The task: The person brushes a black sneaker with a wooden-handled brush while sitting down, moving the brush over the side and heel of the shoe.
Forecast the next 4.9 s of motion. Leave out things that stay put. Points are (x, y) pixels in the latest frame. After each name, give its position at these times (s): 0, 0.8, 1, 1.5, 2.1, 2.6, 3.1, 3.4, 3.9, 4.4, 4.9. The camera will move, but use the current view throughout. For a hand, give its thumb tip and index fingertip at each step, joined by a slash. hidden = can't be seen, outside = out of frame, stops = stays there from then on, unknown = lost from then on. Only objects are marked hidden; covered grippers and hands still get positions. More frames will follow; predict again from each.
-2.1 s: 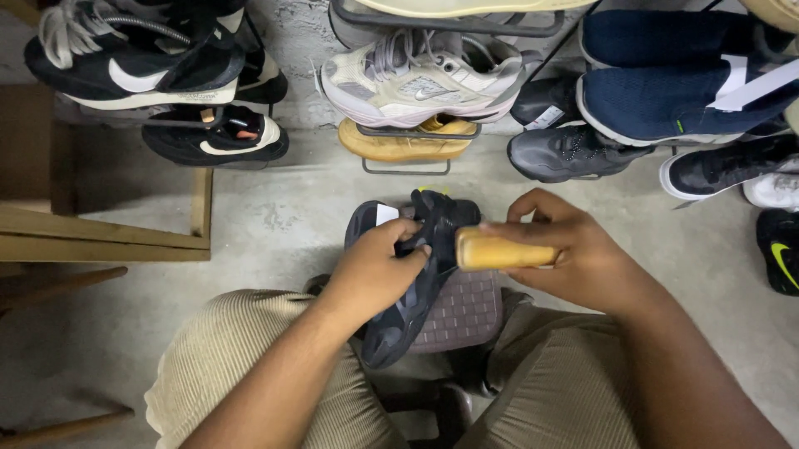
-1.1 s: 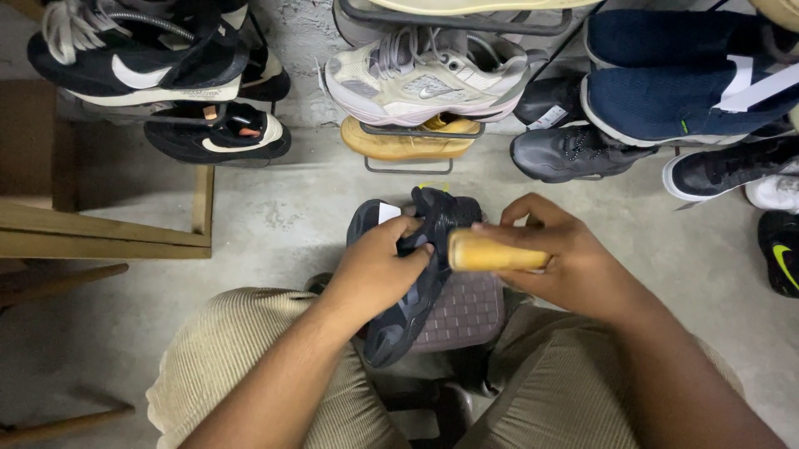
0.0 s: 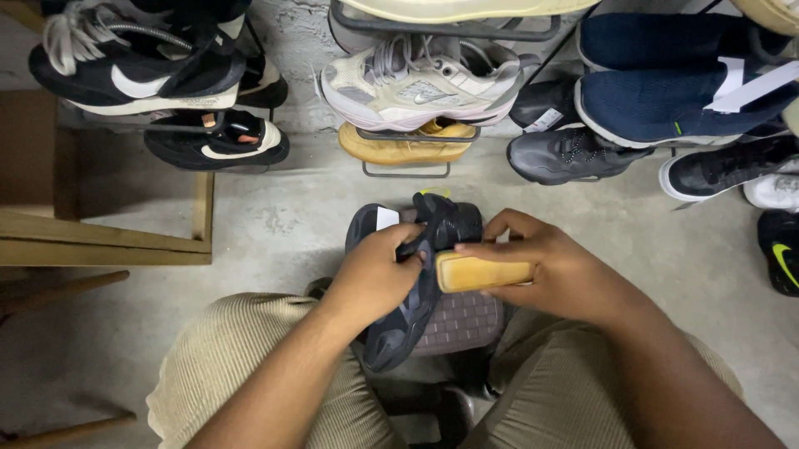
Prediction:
black sneaker with blue laces and yellow heel tab: (419, 284) (416, 276) (415, 276) (416, 276) (416, 276) (417, 281) (422, 286) (424, 285) (416, 277) (418, 293) (433, 227)
wooden-handled shoe brush: (484, 269) (480, 271) (488, 267) (489, 263) (479, 262) (478, 258) (480, 254) (480, 245) (453, 294) (456, 241) (516, 192)
left hand: (422, 252)/(434, 234) (405, 243)/(416, 222) (405, 241)/(411, 217) (406, 242)/(418, 225) (408, 243)/(417, 221) (411, 247)/(421, 226) (418, 251)/(437, 230) (421, 252)/(440, 233) (409, 230)/(437, 235) (425, 223)/(427, 264) (407, 221)/(407, 215)
right hand: (490, 292)/(457, 249) (485, 290)/(454, 259) (491, 280)/(464, 254) (497, 283)/(469, 251) (487, 279)/(458, 241) (481, 282)/(459, 233) (482, 279)/(459, 228) (476, 269)/(464, 215) (472, 312)/(439, 306) (486, 245)/(440, 238) (529, 196)/(514, 171)

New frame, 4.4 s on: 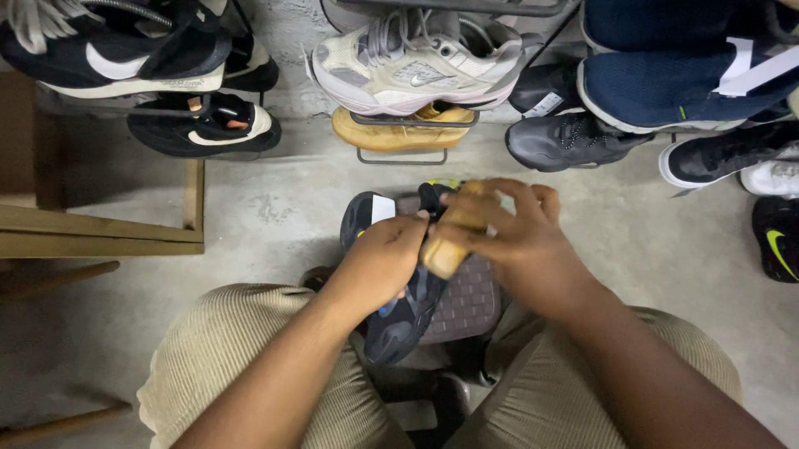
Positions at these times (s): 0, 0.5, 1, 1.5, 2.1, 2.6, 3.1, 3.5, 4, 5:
black sneaker with blue laces and yellow heel tab: (417, 284) (432, 217) (481, 223) (485, 279) (465, 271) (430, 252) (427, 249) (432, 250) (427, 244) (426, 235)
wooden-handled shoe brush: (456, 231) (517, 181) (545, 194) (525, 225) (560, 249) (471, 260) (465, 289) (494, 228) (440, 304) (444, 289)
left hand: (423, 213)/(426, 255) (405, 211)/(405, 204) (414, 214)/(442, 213) (408, 211)/(457, 221) (377, 213)/(447, 219) (356, 210)/(420, 205) (364, 212)/(416, 206) (351, 214)/(406, 205) (360, 211)/(408, 207) (337, 204)/(393, 199)
right hand: (486, 235)/(439, 228) (531, 185)/(515, 159) (493, 250)/(529, 158) (499, 295)/(487, 205) (541, 278)/(592, 214) (488, 257)/(468, 240) (442, 313)/(437, 314) (505, 251)/(498, 195) (406, 348)/(404, 348) (408, 332)/(409, 326)

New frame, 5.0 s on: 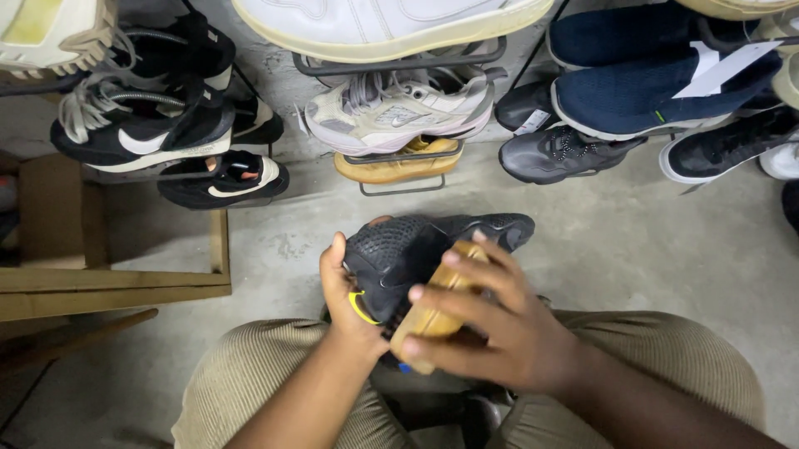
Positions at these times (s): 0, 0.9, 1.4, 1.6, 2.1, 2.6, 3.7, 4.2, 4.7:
black sneaker with blue laces and yellow heel tab: (422, 256) (419, 250) (418, 259) (413, 257) (413, 265) (422, 265) (415, 259) (414, 264) (403, 255)
wooden-handled shoe brush: (437, 306) (430, 318) (492, 220) (469, 267) (471, 253) (437, 320) (448, 292) (478, 256) (462, 258)
left hand: (337, 237)/(387, 226) (328, 232)/(396, 227) (326, 235)/(380, 225) (331, 235)/(393, 224) (329, 241)/(390, 228) (363, 248)/(409, 236) (340, 239)/(391, 232) (338, 240)/(393, 227) (330, 231)/(396, 221)
right hand: (409, 349)/(404, 343) (411, 375)/(397, 363) (515, 226)/(486, 202) (473, 285)/(456, 274) (486, 247)/(461, 244) (414, 373)/(409, 364) (421, 325)/(417, 322) (459, 269)/(467, 257) (470, 263)/(447, 261)

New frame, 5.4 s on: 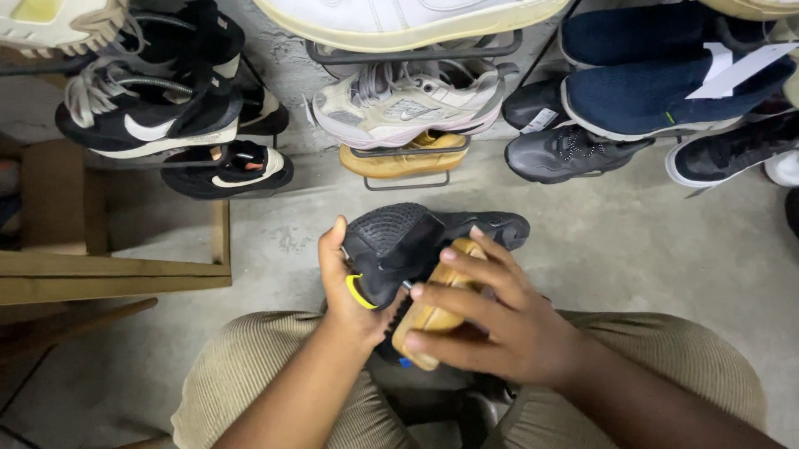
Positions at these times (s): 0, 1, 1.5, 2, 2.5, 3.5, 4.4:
wooden-handled shoe brush: (437, 303) (449, 281) (493, 223) (457, 270) (483, 244) (467, 284) (461, 281)
left hand: (339, 221)/(408, 226) (333, 218)/(393, 214) (332, 219)/(398, 215) (341, 219)/(401, 219) (349, 221)/(415, 222) (362, 222)/(414, 221) (350, 218)/(408, 220)
right hand: (413, 341)/(408, 336) (427, 308)/(421, 298) (494, 229)/(484, 214) (466, 289)/(437, 290) (480, 255)/(472, 245) (458, 304)/(463, 270) (454, 309)/(456, 305)

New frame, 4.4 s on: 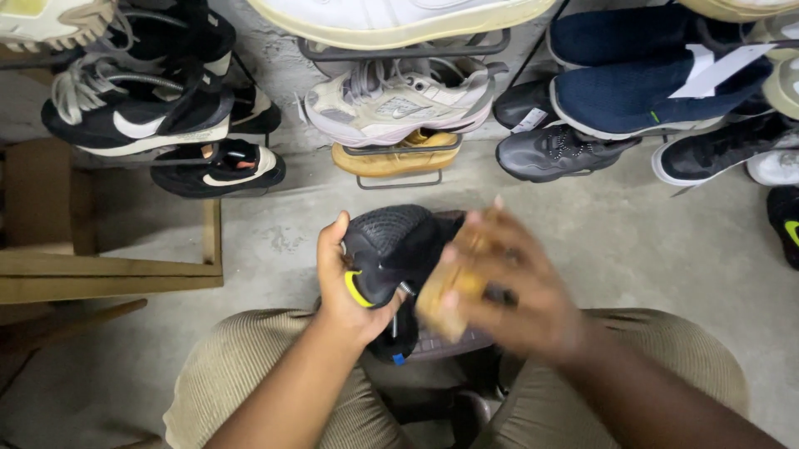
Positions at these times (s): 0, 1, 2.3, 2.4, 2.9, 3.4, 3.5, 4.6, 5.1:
wooden-handled shoe brush: (456, 279) (460, 267) (451, 260) (466, 240) (447, 290) (475, 208) (482, 207) (456, 257) (449, 251)
left hand: (345, 217)/(402, 219) (346, 216)/(397, 233) (350, 215)/(406, 225) (341, 214)/(402, 221) (361, 218)/(419, 234) (341, 223)/(385, 220) (344, 223)/(383, 223) (361, 226)/(389, 232) (371, 224)/(415, 224)
right hand: (449, 307)/(451, 302) (447, 296)/(455, 290) (453, 281)/(441, 280) (467, 242)/(457, 238) (442, 329)/(438, 321) (496, 219)/(478, 191) (486, 216)/(480, 192) (454, 265)/(451, 261) (470, 252)/(434, 258)

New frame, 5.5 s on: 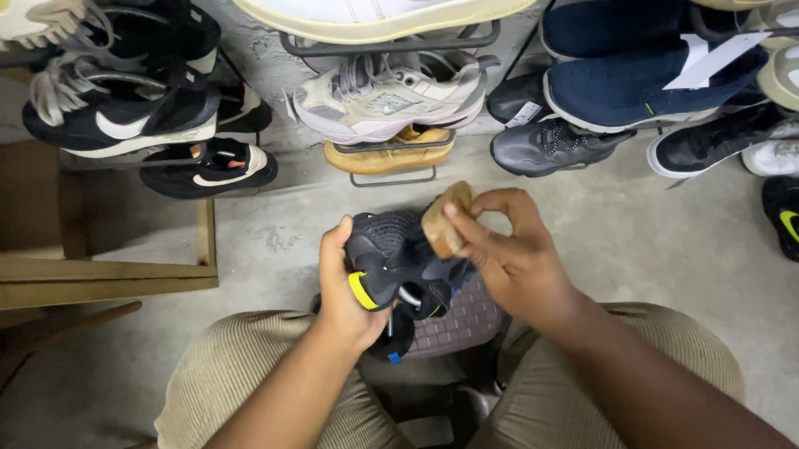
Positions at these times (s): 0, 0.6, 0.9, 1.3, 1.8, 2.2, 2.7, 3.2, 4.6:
black sneaker with blue laces and yellow heel tab: (407, 259) (421, 273) (430, 277) (418, 301) (424, 306) (409, 294) (398, 324) (384, 229) (300, 232)
wooden-handled shoe brush: (449, 221) (464, 222) (500, 203) (463, 257) (466, 243) (479, 247) (487, 240) (511, 221) (449, 269)
left hand: (345, 222)/(390, 232) (371, 227)/(403, 234) (378, 228)/(407, 236) (398, 221)/(434, 251) (341, 214)/(411, 234) (352, 215)/(419, 223) (366, 207)/(408, 225) (367, 231)/(418, 221) (388, 226)/(359, 200)
right hand: (455, 236)/(449, 209) (463, 233)/(455, 180) (486, 214)/(495, 162) (440, 325)/(423, 226) (441, 289)/(424, 222) (444, 281)/(457, 202) (476, 274)/(449, 194) (506, 197)/(493, 193) (439, 298)/(440, 263)

